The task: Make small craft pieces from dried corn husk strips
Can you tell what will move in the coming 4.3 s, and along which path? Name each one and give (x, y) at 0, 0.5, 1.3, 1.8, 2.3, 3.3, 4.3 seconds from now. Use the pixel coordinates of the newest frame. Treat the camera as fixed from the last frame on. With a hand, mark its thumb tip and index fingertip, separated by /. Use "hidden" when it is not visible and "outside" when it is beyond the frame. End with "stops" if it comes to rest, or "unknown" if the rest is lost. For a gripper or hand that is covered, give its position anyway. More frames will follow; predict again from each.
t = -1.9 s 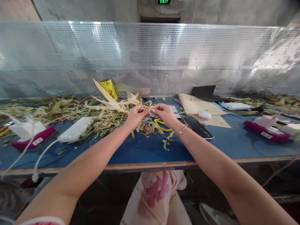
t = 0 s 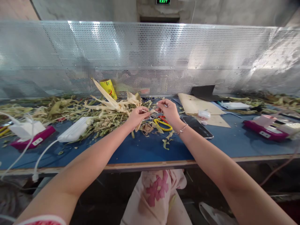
left hand: (152, 113)/(149, 113) (149, 109)/(144, 110) (152, 115)/(149, 114) (152, 111)/(148, 111) (149, 109)/(143, 110) (151, 116)/(149, 115) (149, 108)/(143, 109)
right hand: (156, 103)/(158, 105) (155, 108)/(154, 106) (153, 110)/(151, 108) (151, 110)/(154, 110) (153, 110)/(155, 109) (152, 109)/(151, 108) (150, 112)/(150, 113)

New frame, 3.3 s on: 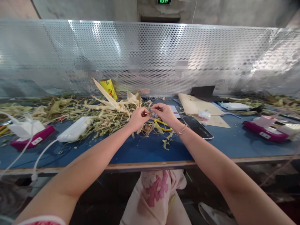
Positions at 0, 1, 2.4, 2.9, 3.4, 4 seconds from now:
left hand: (151, 116)/(149, 115) (149, 108)/(143, 110) (148, 110)/(144, 111) (148, 110)/(144, 111) (148, 110)/(144, 111) (149, 112)/(146, 112)

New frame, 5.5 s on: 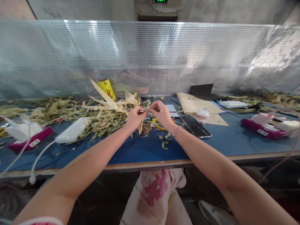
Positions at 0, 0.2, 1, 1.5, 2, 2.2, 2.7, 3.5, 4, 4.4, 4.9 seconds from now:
right hand: (149, 110)/(152, 107) (149, 110)/(152, 106) (149, 110)/(151, 106) (149, 110)/(152, 110) (150, 110)/(153, 111) (151, 110)/(154, 111) (152, 112)/(155, 112) (151, 104)/(149, 108) (147, 114)/(146, 108) (153, 115)/(143, 105) (155, 119)/(140, 107)

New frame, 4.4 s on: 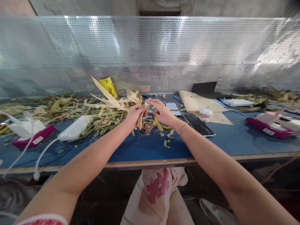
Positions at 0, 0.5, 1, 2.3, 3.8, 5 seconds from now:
right hand: (155, 113)/(145, 103) (157, 117)/(142, 105) (153, 119)/(141, 104) (151, 121)/(140, 111) (150, 124)/(147, 104) (148, 111)/(149, 116)

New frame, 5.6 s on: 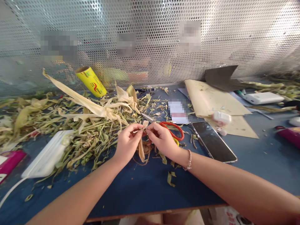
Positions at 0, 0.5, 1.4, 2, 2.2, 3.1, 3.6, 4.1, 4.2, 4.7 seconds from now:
folded dried corn husk strip: (142, 142) (143, 144) (137, 141) (138, 142) (138, 143) (139, 143) (139, 144) (139, 144) (138, 144) (136, 147)
left hand: (143, 130)/(143, 128) (144, 131)/(145, 130) (138, 126)/(138, 128) (139, 127)/(138, 130) (140, 127)/(139, 130) (140, 128)/(140, 131) (144, 127)/(144, 131) (144, 126)/(144, 131) (142, 126)/(142, 130) (141, 127)/(141, 131)
right hand: (147, 132)/(148, 135) (149, 135)/(150, 138) (146, 137)/(147, 137) (149, 143)/(157, 148) (148, 146)/(155, 151) (145, 140)/(154, 145) (149, 135)/(155, 141) (148, 135)/(149, 140) (147, 136)/(149, 141) (145, 139)/(149, 144)

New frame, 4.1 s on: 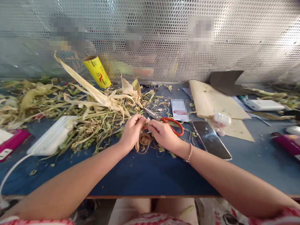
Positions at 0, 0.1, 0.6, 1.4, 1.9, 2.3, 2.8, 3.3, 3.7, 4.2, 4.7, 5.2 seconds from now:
folded dried corn husk strip: (140, 134) (140, 134) (137, 137) (142, 131) (141, 134) (141, 135) (138, 136) (138, 137) (142, 136) (146, 138) (145, 139) (148, 138)
left hand: (146, 117)/(146, 122) (145, 117)/(144, 122) (143, 118)/(143, 122) (150, 123)/(148, 123) (149, 121)/(149, 123) (148, 120)/(148, 122) (145, 119)/(143, 124) (146, 120)/(144, 125) (147, 121)/(145, 121) (150, 122)/(147, 122) (147, 119)/(144, 124) (150, 124)/(148, 123)
right hand: (149, 126)/(149, 131) (148, 127)/(149, 132) (147, 130)/(149, 135) (154, 123)/(156, 128) (152, 125)/(155, 131) (152, 127)/(154, 132) (148, 128)/(148, 133) (148, 128)/(150, 134) (151, 124)/(153, 129) (151, 125)/(153, 130) (151, 123)/(152, 129) (153, 120)/(156, 126)

